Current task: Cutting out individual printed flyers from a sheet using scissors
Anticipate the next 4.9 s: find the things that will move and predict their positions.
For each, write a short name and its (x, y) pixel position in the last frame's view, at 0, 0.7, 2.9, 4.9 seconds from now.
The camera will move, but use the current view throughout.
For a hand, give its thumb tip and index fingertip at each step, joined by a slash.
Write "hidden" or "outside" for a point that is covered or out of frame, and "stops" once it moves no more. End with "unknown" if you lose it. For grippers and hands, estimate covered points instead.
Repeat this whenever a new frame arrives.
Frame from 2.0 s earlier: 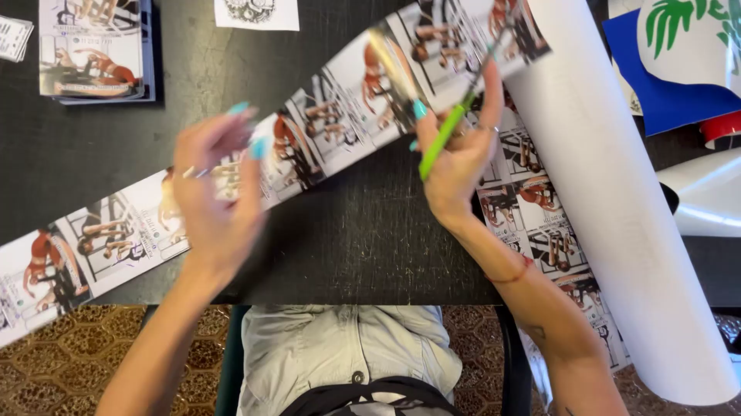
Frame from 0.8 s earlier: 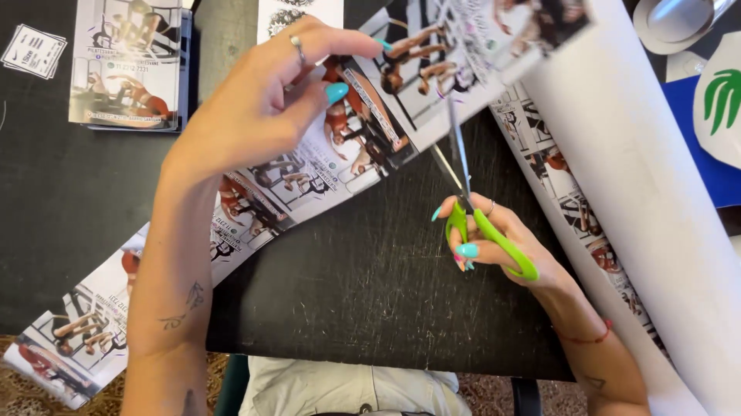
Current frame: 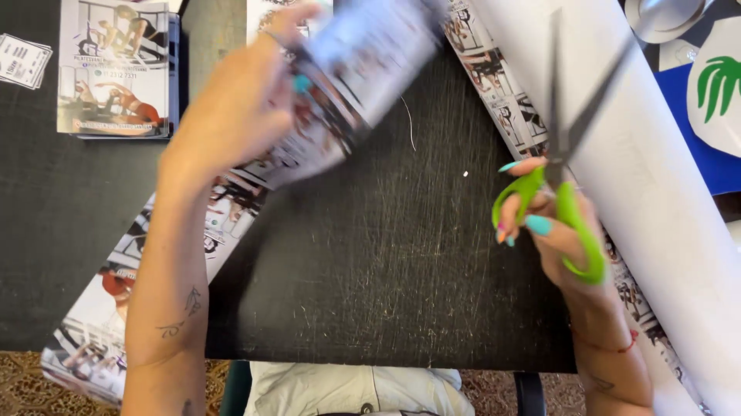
green-handled scissors: (555, 171) outside (334, 245) (346, 242)
long strip of printed flyers: (243, 191) (272, 297) stops
thin paper sliver: (410, 124) (414, 140) outside hidden
left hand: (264, 111)/(316, 21) (401, 124)/(413, 112) outside unknown
right hand: (528, 221)/(511, 171) outside (336, 294)/(331, 246) (359, 295)/(343, 244)

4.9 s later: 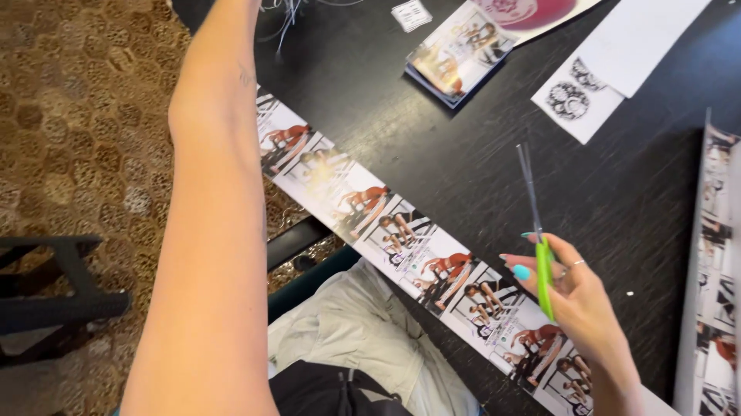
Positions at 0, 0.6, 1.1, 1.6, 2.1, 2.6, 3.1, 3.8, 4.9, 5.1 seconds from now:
green-handled scissors: (540, 235) (674, 257) outside outside outside outside outside stops
long strip of printed flyers: (411, 252) (411, 252) (552, 272) (683, 302) outside outside outside outside outside outside
right hand: (521, 275)/(527, 238) (640, 293)/(642, 247) outside (733, 296)/outside outside (737, 287)/outside outside outside outside outside

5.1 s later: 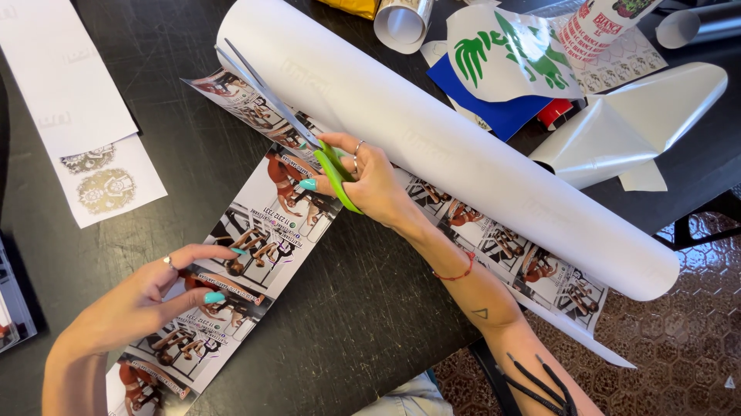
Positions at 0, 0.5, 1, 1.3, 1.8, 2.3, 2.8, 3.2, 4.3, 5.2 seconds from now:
green-handled scissors: (316, 144) (316, 144) (319, 143) (318, 139) (271, 202) (229, 297) (237, 297) stops
long strip of printed flyers: (199, 329) (199, 329) (199, 326) (199, 324) outside outside outside outside outside outside
left hand: (207, 293)/(234, 257) (206, 293)/(235, 258) (201, 288)/(229, 255) (201, 283)/(230, 254) (33, 296)/(32, 231) (1, 324)/(11, 274) (16, 333)/(32, 277) (15, 335)/(34, 280) (3, 344)/(36, 286) (4, 344)/(32, 285)
right hand: (311, 187)/(315, 140) (309, 187)/(315, 140) (312, 185)/(316, 138) (308, 183)/(310, 141) (273, 234)/(261, 216) (243, 350)/(222, 307) (246, 345)/(231, 312) stops

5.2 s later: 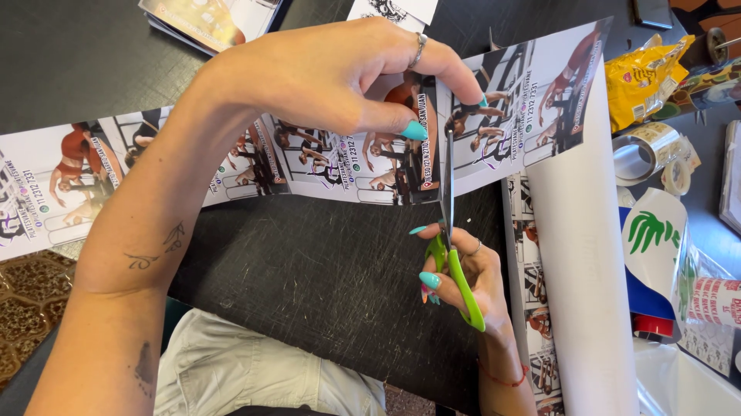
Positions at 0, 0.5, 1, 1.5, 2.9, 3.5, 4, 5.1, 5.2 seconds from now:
green-handled scissors: (447, 237) (448, 237) (448, 236) (446, 235) (445, 234) (444, 233) (442, 232) (518, 252) (572, 231)
long strip of printed flyers: (280, 156) (282, 155) (283, 156) (283, 157) (251, 161) (257, 176) (258, 179) (234, 173) (235, 185)
single printed flyer: hidden hidden hidden hidden hidden hidden hidden (486, 75) (476, 107)
left hand: (408, 120)/(470, 108) (403, 118)/(470, 106) (406, 118)/(473, 106) (408, 122)/(473, 108) (397, 116)/(469, 110) (399, 132)/(474, 139) (397, 134)/(471, 134) (408, 91)/(464, 68) (405, 116)/(458, 95)
right hand: (423, 275)/(420, 236) (424, 275)/(420, 236) (423, 276)/(420, 237) (423, 273)/(418, 236) (417, 259)/(418, 243) (413, 256)/(416, 236) (411, 254)/(414, 242) (487, 245)/(489, 224) (534, 237)/(542, 221)

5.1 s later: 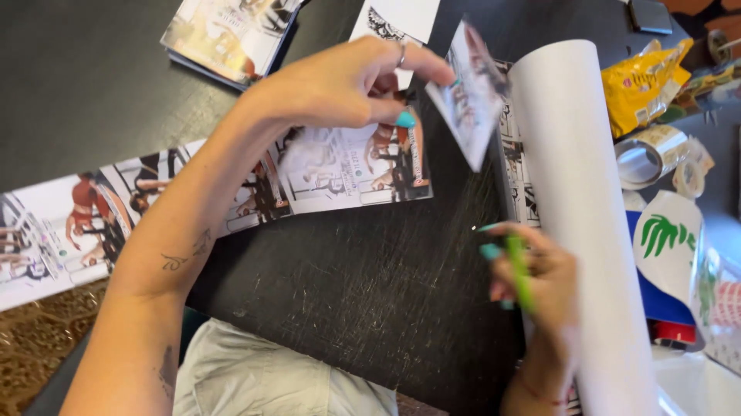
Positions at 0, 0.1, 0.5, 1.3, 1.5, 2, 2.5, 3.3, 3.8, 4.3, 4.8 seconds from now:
green-handled scissors: (518, 260) (568, 238) (527, 208) (645, 245) (718, 256) outside (474, 223) (492, 238) (497, 239) (494, 240) (490, 239)
long strip of printed flyers: (243, 191) (245, 202) (286, 217) (386, 139) (461, 115) (482, 110) (410, 16) (449, 103) stops
single printed flyer: (469, 95) (463, 123) (480, 213) stops
left hand: (400, 112)/(451, 89) (400, 134)/(450, 112) (443, 182)/(488, 137) (504, 202)/(497, 186) (502, 168)/(495, 118) (500, 166)/(499, 155) (471, 42)/(460, 30) (518, 150)/(507, 141) (520, 152)/(511, 141) (526, 151)/(523, 146) (530, 153)/(530, 129)
right hand: (487, 253)/(488, 233) (532, 244)/(539, 229) (476, 226)/(508, 201) (594, 224)/(629, 224) (647, 230)/(688, 239) (671, 242)/(721, 257) (448, 254)/(444, 229) (458, 256)/(462, 227) (464, 254)/(466, 228) (462, 251)/(463, 237) (460, 249)/(461, 239)

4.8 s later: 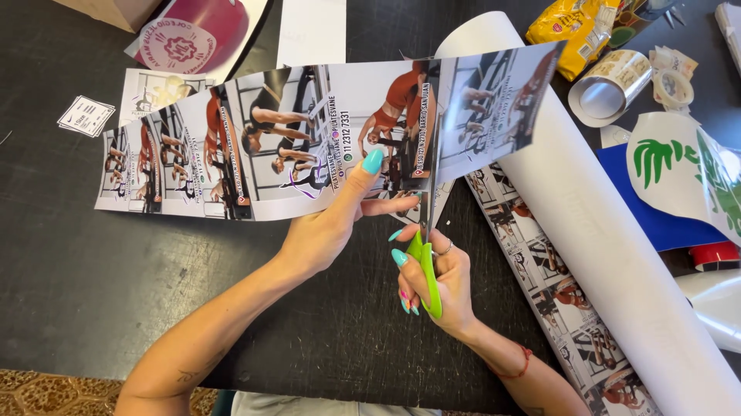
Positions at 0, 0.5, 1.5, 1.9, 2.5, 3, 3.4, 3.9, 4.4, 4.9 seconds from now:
green-handled scissors: (424, 235) (425, 232) (437, 224) (443, 225) (430, 229) (425, 235) stops
long strip of printed flyers: (295, 144) (285, 142) (299, 155) (287, 160) (267, 147) (260, 150) (260, 152) (256, 150) stops
single printed flyer: hidden hidden hidden (504, 135) (467, 182) stops
left hand: (377, 162)/(391, 134) (377, 160)/(400, 144) (388, 179)/(411, 165) (397, 185)/(404, 158) (375, 172)/(378, 143) (370, 168)/(386, 158) (369, 166)/(382, 152) (371, 160)/(386, 137) (365, 168)/(384, 135) (367, 169)/(387, 139)
right hand: (398, 254)/(399, 244) (397, 253)/(398, 244) (407, 244)/(411, 239) (414, 245)/(414, 231) (401, 261)/(397, 230) (395, 263)/(396, 237) (394, 260)/(395, 236) (394, 259)/(396, 241) stops

